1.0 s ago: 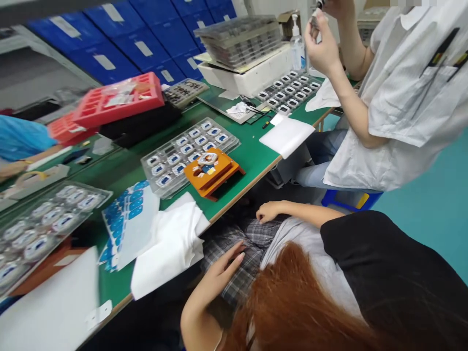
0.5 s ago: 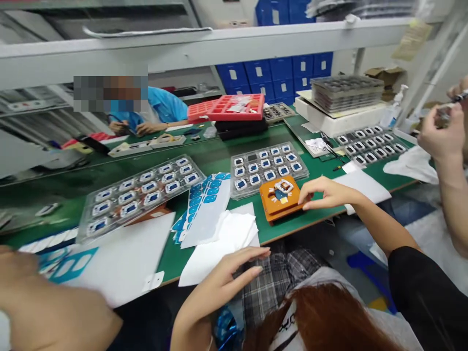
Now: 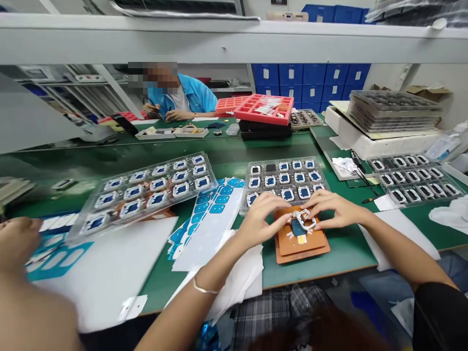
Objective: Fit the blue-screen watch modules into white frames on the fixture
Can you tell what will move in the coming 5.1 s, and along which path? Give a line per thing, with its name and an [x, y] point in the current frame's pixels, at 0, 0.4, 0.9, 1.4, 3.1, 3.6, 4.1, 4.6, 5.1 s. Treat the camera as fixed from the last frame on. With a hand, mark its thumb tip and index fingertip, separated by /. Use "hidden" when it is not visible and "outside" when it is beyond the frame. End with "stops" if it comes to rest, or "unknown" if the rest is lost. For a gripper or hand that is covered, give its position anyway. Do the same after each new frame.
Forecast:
white watch frame: [307, 221] [301, 226] [299, 227] [301, 225] [288, 208] [283, 206] [280, 207] [276, 208] [276, 204]
blue adhesive film: [298, 227] [300, 229] [299, 229] [300, 227] [286, 207] [281, 205] [277, 207] [274, 208] [276, 204]
left hand: [288, 215]/[289, 211] [298, 239]/[293, 215] [299, 239]/[294, 216] [302, 246]/[302, 211] [290, 221]/[291, 205] [284, 218]/[285, 206] unknown
right hand: [314, 230]/[308, 223] [306, 235]/[303, 228] [303, 236]/[300, 230] [304, 237]/[302, 216] [317, 234]/[319, 232] [340, 288]/[335, 282] outside [399, 287]/[397, 265] [335, 305]/[326, 285]

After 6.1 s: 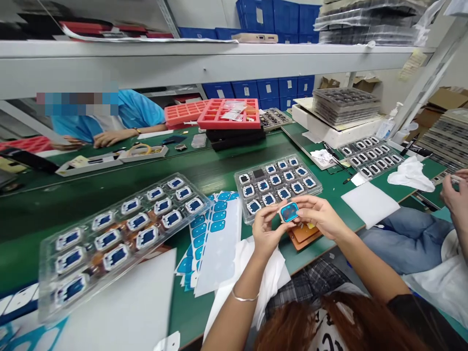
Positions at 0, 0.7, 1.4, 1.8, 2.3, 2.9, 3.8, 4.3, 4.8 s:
white watch frame: [288, 213] [287, 216] [288, 217] [283, 213] [285, 215] [283, 214] [268, 209] [278, 210] [285, 211]
blue adhesive film: [289, 213] [289, 216] [289, 216] [284, 212] [286, 214] [284, 214] [269, 208] [279, 210] [285, 211]
left hand: [292, 224]/[278, 209] [294, 231]/[282, 205] [294, 226]/[285, 206] [286, 229]/[276, 204] [288, 231]/[278, 205] [282, 228]/[274, 210] [264, 215]/[270, 205] [276, 213]/[278, 209] [289, 220]/[282, 207]
right hand: [295, 213]/[291, 203] [292, 214]/[286, 208] [292, 215]/[285, 210] [291, 211]/[287, 207] [289, 207]/[287, 207] [289, 207]/[288, 208] [275, 213]/[272, 202] [279, 215]/[280, 203] unknown

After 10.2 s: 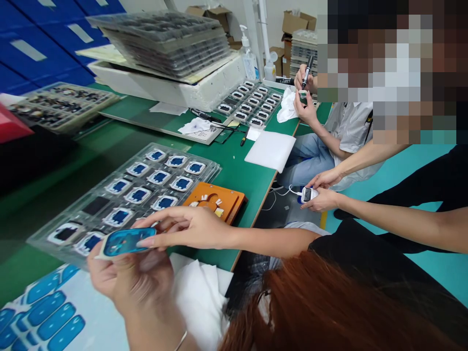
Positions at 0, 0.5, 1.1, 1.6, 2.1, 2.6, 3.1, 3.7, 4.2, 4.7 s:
white watch frame: [127, 244] [127, 244] [126, 244] [128, 244] [129, 243] [131, 243] [118, 249] [132, 241] [129, 239] [132, 236]
blue adhesive film: [129, 242] [130, 241] [129, 242] [131, 242] [131, 241] [134, 241] [119, 248] [135, 241] [132, 239] [141, 235]
left hand: [129, 249]/[116, 241] [136, 251]/[117, 243] [137, 255]/[117, 241] [141, 256]/[120, 237] [144, 255]/[127, 238] [143, 248]/[138, 237] [108, 266]/[123, 244] [128, 252]/[141, 237] [119, 250]/[144, 246] [129, 246]/[157, 242]
right hand: [137, 252]/[134, 235] [132, 253]/[132, 236] [140, 242]/[146, 252] [154, 230]/[191, 247] [155, 225]/[172, 254] [164, 231]/[183, 246] [127, 259]/[115, 242] [156, 223]/[154, 224] [145, 226]/[129, 221] [140, 234]/[142, 225]

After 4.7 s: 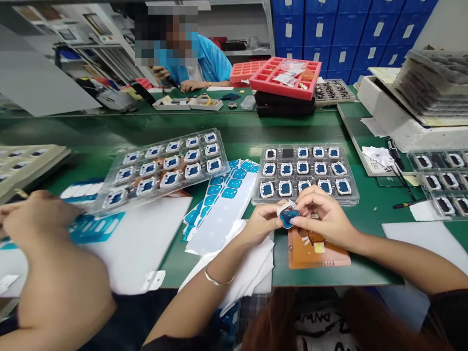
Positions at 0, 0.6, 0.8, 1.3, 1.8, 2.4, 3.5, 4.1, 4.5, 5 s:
white watch frame: [287, 214] [286, 213] [279, 207] [280, 206] [275, 200] [244, 297] hidden [151, 287] hidden hidden
blue adhesive film: [290, 218] [287, 228] [293, 240] [384, 229] [298, 226] [283, 305] hidden [185, 295] hidden hidden
left hand: [283, 223]/[286, 223] [279, 218]/[289, 201] [269, 211]/[283, 193] [269, 211]/[282, 192] [277, 193]/[281, 188] [265, 305]/[274, 296] [208, 318]/[201, 313] [171, 295]/[183, 288] [193, 313]/[192, 312] [206, 303]/[205, 302]
right hand: [291, 222]/[297, 213] [293, 231]/[298, 233] [299, 240]/[302, 246] [377, 228]/[385, 232] [296, 227]/[303, 214] [295, 282]/[281, 299] [293, 290]/[292, 290] [290, 296]/[291, 302] stops

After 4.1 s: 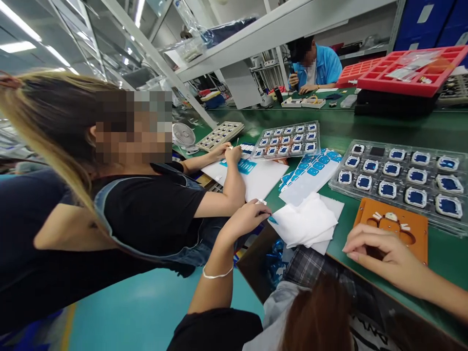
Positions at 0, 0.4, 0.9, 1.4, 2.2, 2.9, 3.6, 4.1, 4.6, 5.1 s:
white watch frame: [261, 204] hidden hidden hidden hidden hidden [312, 165] [385, 184] [366, 189] [379, 199]
blue adhesive film: hidden hidden hidden hidden hidden hidden hidden [399, 211] [386, 224] [391, 222]
left hand: [267, 214]/[272, 216] [266, 239]/[264, 239] [270, 241]/[269, 241] unknown
right hand: [347, 252]/[344, 261] [348, 255]/[345, 261] [348, 257]/[345, 262] [349, 256]/[345, 263] [348, 256]/[344, 260] [347, 256]/[342, 260] [362, 245]/[354, 241] [413, 218]/[403, 214] [403, 236]/[387, 237] [407, 220]/[396, 210]

